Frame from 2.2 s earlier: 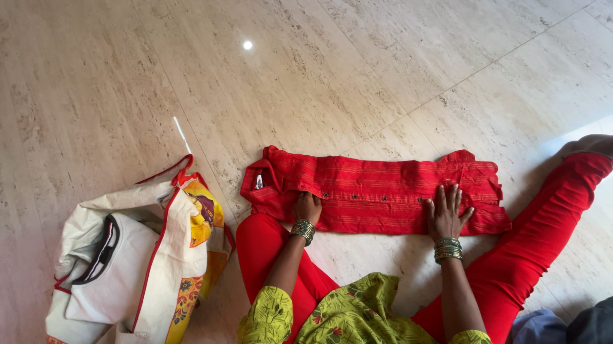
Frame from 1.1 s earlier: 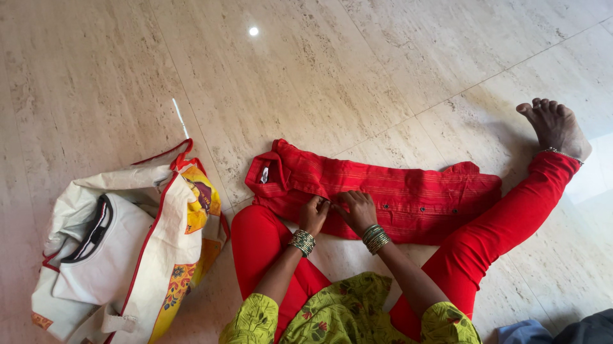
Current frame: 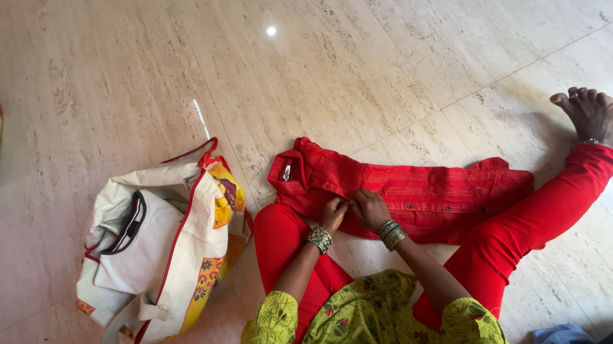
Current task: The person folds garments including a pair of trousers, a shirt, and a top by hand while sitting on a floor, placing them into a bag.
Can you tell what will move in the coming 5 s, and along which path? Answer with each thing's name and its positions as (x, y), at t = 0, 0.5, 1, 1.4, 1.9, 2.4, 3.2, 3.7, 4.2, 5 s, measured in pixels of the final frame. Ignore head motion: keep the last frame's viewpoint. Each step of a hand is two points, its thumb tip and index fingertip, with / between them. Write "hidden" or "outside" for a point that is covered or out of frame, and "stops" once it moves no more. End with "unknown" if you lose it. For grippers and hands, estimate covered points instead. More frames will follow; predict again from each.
left hand: (348, 201)/(349, 203) (354, 209)/(355, 207) (357, 222)/(360, 205) (370, 216)/(373, 218) (370, 207)/(373, 211) (370, 205)/(375, 209) (369, 209)/(372, 210) stops
right hand: (353, 203)/(355, 199) (357, 196)/(359, 195) (365, 192)/(367, 186) (361, 205)/(361, 195) (376, 209)/(378, 203) (376, 202)/(378, 200) (376, 207)/(378, 203) (385, 191)/(388, 190) (396, 214)/(402, 202) (400, 204)/(403, 202)

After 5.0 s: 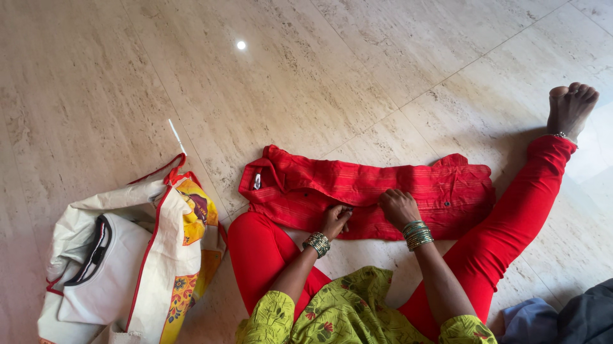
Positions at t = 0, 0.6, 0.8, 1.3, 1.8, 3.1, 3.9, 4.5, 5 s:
red striped button-up shirt: (366, 197) (367, 195) (368, 196) (367, 196) (352, 203) stops
left hand: (352, 212)/(352, 212) (354, 211)/(354, 208) (355, 211)/(355, 208) (355, 223)/(357, 205) (353, 215)/(347, 215) (356, 221)/(358, 217) (386, 219)/(385, 221) (383, 219)/(384, 222) (382, 217)/(384, 219)
right hand: (379, 203)/(382, 201) (386, 194)/(386, 192) (387, 192)/(387, 190) (382, 197)/(384, 197) (355, 210)/(358, 209) (362, 203)/(364, 202) (380, 213)/(382, 206) (384, 220)/(386, 216) (387, 220)/(387, 214)

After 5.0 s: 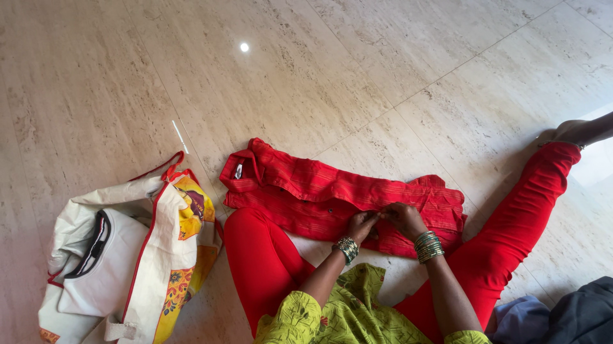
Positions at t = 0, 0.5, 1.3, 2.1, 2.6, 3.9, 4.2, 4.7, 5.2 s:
left hand: (379, 214)/(381, 216) (374, 209)/(380, 214) (375, 220)/(379, 221) (378, 224)/(380, 219) (381, 228)/(380, 217) (380, 210)/(383, 218) (380, 210)/(383, 217) (385, 211)/(385, 220) (385, 221)/(389, 220)
right hand: (383, 216)/(384, 211) (383, 211)/(387, 209) (378, 218)/(383, 218) (382, 219)/(383, 219) (394, 203)/(398, 204) (389, 218)/(392, 213) (387, 214)/(390, 211) (392, 211)/(396, 212) (391, 217)/(391, 216)

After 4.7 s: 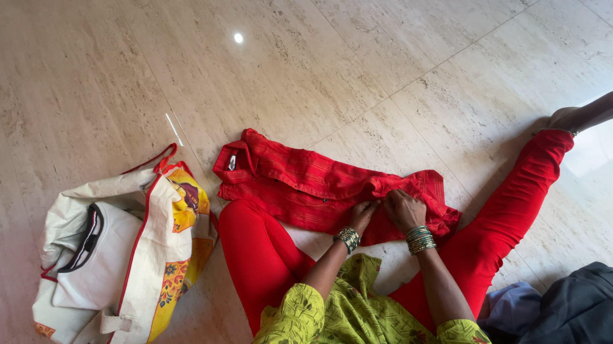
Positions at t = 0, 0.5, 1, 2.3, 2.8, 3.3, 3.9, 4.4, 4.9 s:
red striped button-up shirt: (335, 194) (335, 192) (335, 194) (349, 195) (346, 194) (359, 181) (358, 183) (368, 193) (364, 191)
left hand: (378, 200)/(379, 209) (379, 210)/(382, 209) (375, 233)/(375, 236) (360, 246)/(357, 246) (329, 218)/(312, 198) (303, 212)/(291, 199) (295, 207)/(302, 198) (303, 205)/(319, 197) (316, 201)/(328, 197)
right hand: (386, 200)/(390, 201) (385, 206)/(384, 205) (407, 191)/(411, 190) (374, 194)/(380, 192) (379, 186)/(381, 184) (441, 174)/(449, 173) (390, 184)/(395, 180) (408, 187)/(404, 189) (382, 196)/(403, 171)

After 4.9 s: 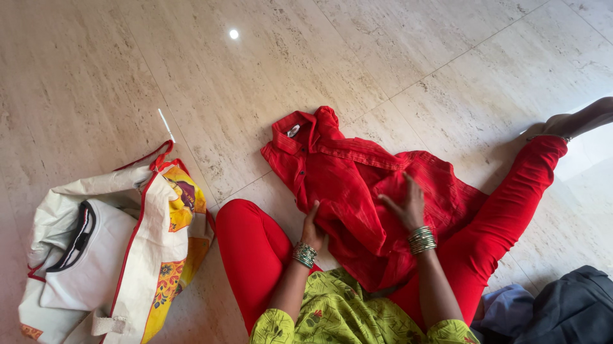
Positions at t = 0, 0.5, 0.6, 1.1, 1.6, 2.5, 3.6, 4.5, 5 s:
red striped button-up shirt: (364, 194) (360, 194) (362, 194) (360, 197) (356, 209) (357, 206) (346, 198) stops
left hand: (315, 203)/(327, 199) (312, 204)/(318, 198) (296, 201)/(303, 195) (321, 206)/(324, 202) (308, 205)/(326, 199) (349, 227)/(323, 198) (346, 217)/(333, 193) (335, 209)/(318, 191) (322, 203)/(310, 193)
right hand: (382, 199)/(404, 175) (393, 188)/(394, 184) (423, 183)/(426, 179) (406, 189)/(401, 185) (406, 211)/(374, 214) (363, 220)/(374, 191) (369, 215)/(371, 195) (344, 210)/(366, 176) (347, 214)/(365, 193)

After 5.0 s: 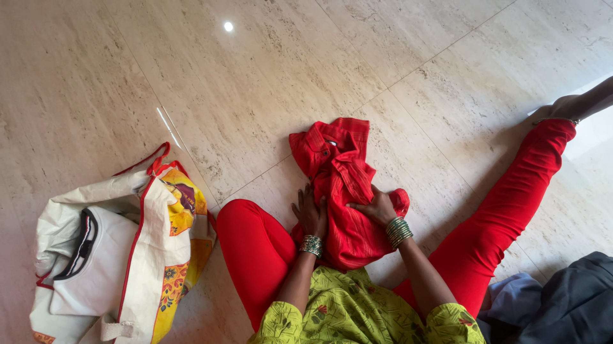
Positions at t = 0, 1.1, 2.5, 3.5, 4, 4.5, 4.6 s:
red striped button-up shirt: (347, 191) (351, 211) (322, 200) (381, 211) (356, 210) (351, 217) (351, 216)
left hand: (323, 197)/(311, 188) (314, 204)/(334, 201) (268, 210)/(287, 193) (298, 227)/(308, 218) (352, 236)/(344, 207) (350, 202)/(342, 207) (352, 193)/(343, 202)
right hand: (349, 208)/(367, 186) (370, 200)/(387, 175) (389, 195)/(382, 183) (408, 231)/(410, 199) (339, 233)/(338, 215) (342, 217)/(339, 211) (342, 211)/(337, 205)

